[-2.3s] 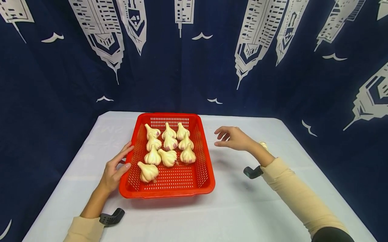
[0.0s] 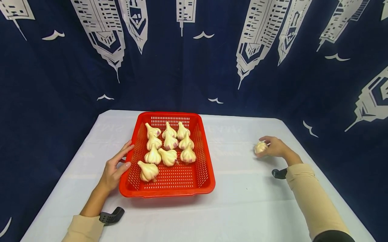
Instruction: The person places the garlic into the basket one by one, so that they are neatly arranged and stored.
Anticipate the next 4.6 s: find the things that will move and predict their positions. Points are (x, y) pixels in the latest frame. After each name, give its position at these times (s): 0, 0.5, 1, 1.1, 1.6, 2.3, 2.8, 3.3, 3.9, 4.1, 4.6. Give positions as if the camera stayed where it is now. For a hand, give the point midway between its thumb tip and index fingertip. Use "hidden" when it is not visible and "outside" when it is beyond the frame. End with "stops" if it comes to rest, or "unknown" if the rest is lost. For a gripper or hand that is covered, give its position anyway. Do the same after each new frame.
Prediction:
white garlic bulb: (261, 149) (259, 146) (249, 139) (247, 139) (242, 138) (233, 138) (226, 137) (217, 135) (205, 136) (199, 134) (182, 138)
right hand: (262, 148) (261, 145) (252, 140) (250, 139) (243, 138) (233, 139) (226, 138) (220, 137) (208, 138) (204, 139) (188, 143)

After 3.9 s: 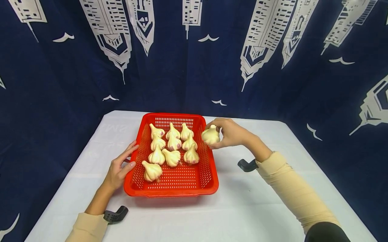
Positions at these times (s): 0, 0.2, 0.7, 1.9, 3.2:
white garlic bulb: (210, 136) (204, 135) (189, 139) (164, 161) (168, 174)
right hand: (212, 139) (208, 140) (193, 143) (167, 161) (175, 176)

